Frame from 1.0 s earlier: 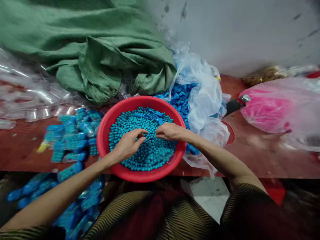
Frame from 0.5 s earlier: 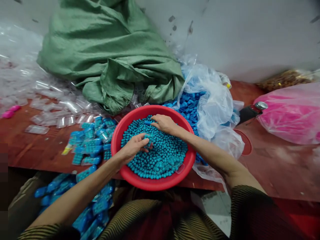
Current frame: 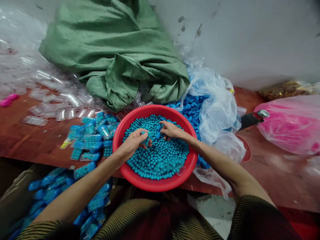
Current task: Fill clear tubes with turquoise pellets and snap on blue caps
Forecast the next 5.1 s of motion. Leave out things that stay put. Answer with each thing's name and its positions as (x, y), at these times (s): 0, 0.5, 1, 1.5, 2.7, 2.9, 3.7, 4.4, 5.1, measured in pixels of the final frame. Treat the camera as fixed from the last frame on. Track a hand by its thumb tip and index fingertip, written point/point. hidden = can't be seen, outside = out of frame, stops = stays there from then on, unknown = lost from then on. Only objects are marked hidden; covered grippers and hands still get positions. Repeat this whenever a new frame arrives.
blue cap: (158, 134) (155, 134) (149, 133) (147, 133) (151, 136) (152, 136) (149, 132) (149, 132) (143, 130)
left hand: (151, 134)/(149, 134) (153, 138)/(150, 136) (153, 138)/(152, 132) (152, 136)/(150, 130) (154, 140)/(154, 130) (155, 140)/(154, 133) (152, 137)/(150, 125) (152, 137)/(151, 124) (151, 134)/(149, 127)
right hand: (161, 131)/(158, 123) (159, 132)/(158, 131) (152, 133)/(150, 135) (153, 135)/(150, 138) (157, 138)/(152, 140) (156, 140)/(151, 141) (149, 139)/(145, 125) (151, 130)/(144, 124) (140, 146)/(144, 127)

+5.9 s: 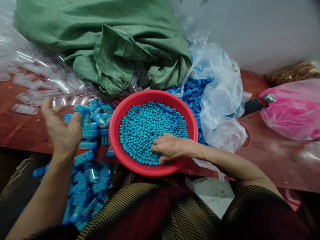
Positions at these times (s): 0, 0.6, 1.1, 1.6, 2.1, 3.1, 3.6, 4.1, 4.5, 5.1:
clear tube of turquoise pellets: hidden (148, 128) (146, 129) (144, 128) (139, 124) (142, 123) (139, 126) (143, 123) stops
blue cap: hidden hidden hidden hidden (154, 116) (145, 119) stops
left hand: (86, 115)/(60, 96) (152, 134)/(154, 124) (151, 124)/(148, 123) (150, 123)/(147, 122) (144, 119)/(143, 116) (148, 124)/(146, 113) (145, 120)/(143, 115) (150, 124)/(148, 113) (148, 125)/(148, 112) (148, 123)/(147, 111)
right hand: (159, 162)/(155, 153) (151, 130)/(148, 126) (159, 110)/(159, 109) (154, 113)/(151, 111) (160, 121)/(156, 122) (151, 121)/(146, 121) (150, 122)/(144, 121) (149, 119)/(147, 108) (140, 142)/(141, 109) (139, 135)/(141, 112)

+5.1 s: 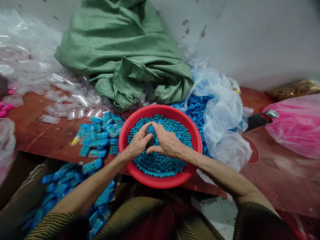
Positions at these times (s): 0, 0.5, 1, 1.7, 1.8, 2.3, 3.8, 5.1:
blue cap: (150, 130) (143, 128) hidden hidden hidden hidden hidden hidden
clear tube of turquoise pellets: hidden hidden hidden (155, 144) (155, 146) (152, 141) (151, 137) (152, 137)
blue cap: hidden hidden (160, 126) (160, 126) (160, 126) (157, 128) (153, 133) (154, 132)
left hand: (155, 134)/(154, 123) (152, 130)/(149, 126) (107, 129)/(104, 117) (160, 153)/(161, 142) (160, 151)/(161, 143) (157, 137)/(153, 136) (155, 136)/(155, 129) (155, 138)/(155, 126)
right hand: (147, 144)/(148, 123) (139, 144)/(142, 122) (167, 159)/(169, 155) (158, 151)/(159, 150) (157, 143)/(155, 144) (161, 129)/(159, 129) (159, 138)/(157, 139) (150, 147)/(151, 130)

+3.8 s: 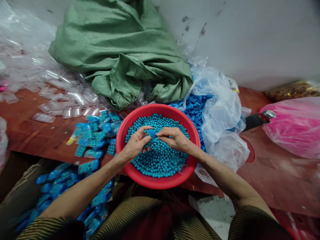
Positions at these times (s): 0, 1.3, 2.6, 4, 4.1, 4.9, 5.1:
blue cap: hidden hidden (179, 136) (161, 134) (160, 135) (157, 134) (157, 134)
right hand: (158, 139)/(156, 140) (148, 147)/(150, 130) (175, 165)/(174, 161) (165, 136)/(159, 131) (164, 137)/(158, 132) (162, 136)/(158, 139) (161, 136)/(156, 138)

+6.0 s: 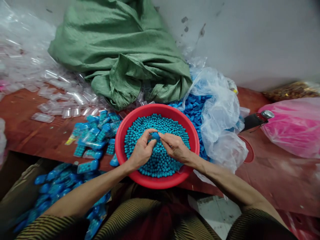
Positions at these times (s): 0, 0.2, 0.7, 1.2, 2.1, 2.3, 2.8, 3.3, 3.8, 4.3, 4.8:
clear tube of turquoise pellets: hidden hidden hidden hidden hidden (167, 150) (172, 153) (168, 148) (165, 144) (168, 142) (160, 141)
left hand: (157, 140)/(157, 133) (158, 137)/(157, 130) (159, 138)/(157, 128) (155, 136)/(155, 132) (151, 144)/(154, 137) (164, 152)/(167, 144) (170, 153)/(168, 146) (170, 151)/(167, 154) (166, 148)/(165, 149) (170, 143)/(165, 139) (166, 139)/(160, 140)
right hand: (160, 140)/(154, 138) (163, 137)/(157, 132) (153, 145)/(152, 126) (144, 150)/(146, 124) (174, 158)/(177, 164) (169, 146)/(171, 154) (183, 145)/(178, 141) (171, 154)/(172, 153) (172, 143)/(167, 142) (172, 136)/(168, 135) (164, 144)/(161, 137)

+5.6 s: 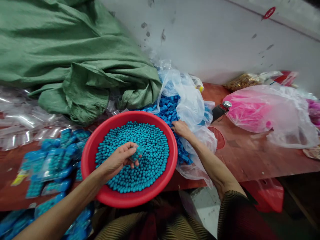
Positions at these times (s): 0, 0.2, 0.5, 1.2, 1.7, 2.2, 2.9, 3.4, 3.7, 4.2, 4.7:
clear tube of turquoise pellets: (136, 154) (136, 153) (136, 150) (134, 148) (132, 149) (134, 149) (134, 151) (132, 150) (131, 149) (131, 153) (128, 153)
blue cap: hidden (172, 120) (144, 133) (139, 139) (134, 142) (136, 143) (136, 145) (135, 144) (133, 143) (131, 146) (125, 146)
left hand: (140, 149)/(138, 150) (139, 147)/(137, 149) (139, 147)/(139, 143) (137, 146)/(138, 139) (135, 145)/(137, 137) (136, 147)/(137, 138) (137, 148)/(138, 137) (135, 147)/(136, 138) (136, 148)/(135, 141) (137, 148)/(138, 140) (134, 146)/(131, 146)
right hand: (171, 127)/(172, 127) (169, 121)/(169, 118) (147, 130)/(149, 126) (145, 144)/(139, 140) (145, 148)/(135, 146) (142, 144)/(138, 143) (140, 148)/(135, 147) (143, 144)/(136, 134) (136, 149)/(131, 138) (128, 166)/(130, 139) (126, 162)/(125, 139)

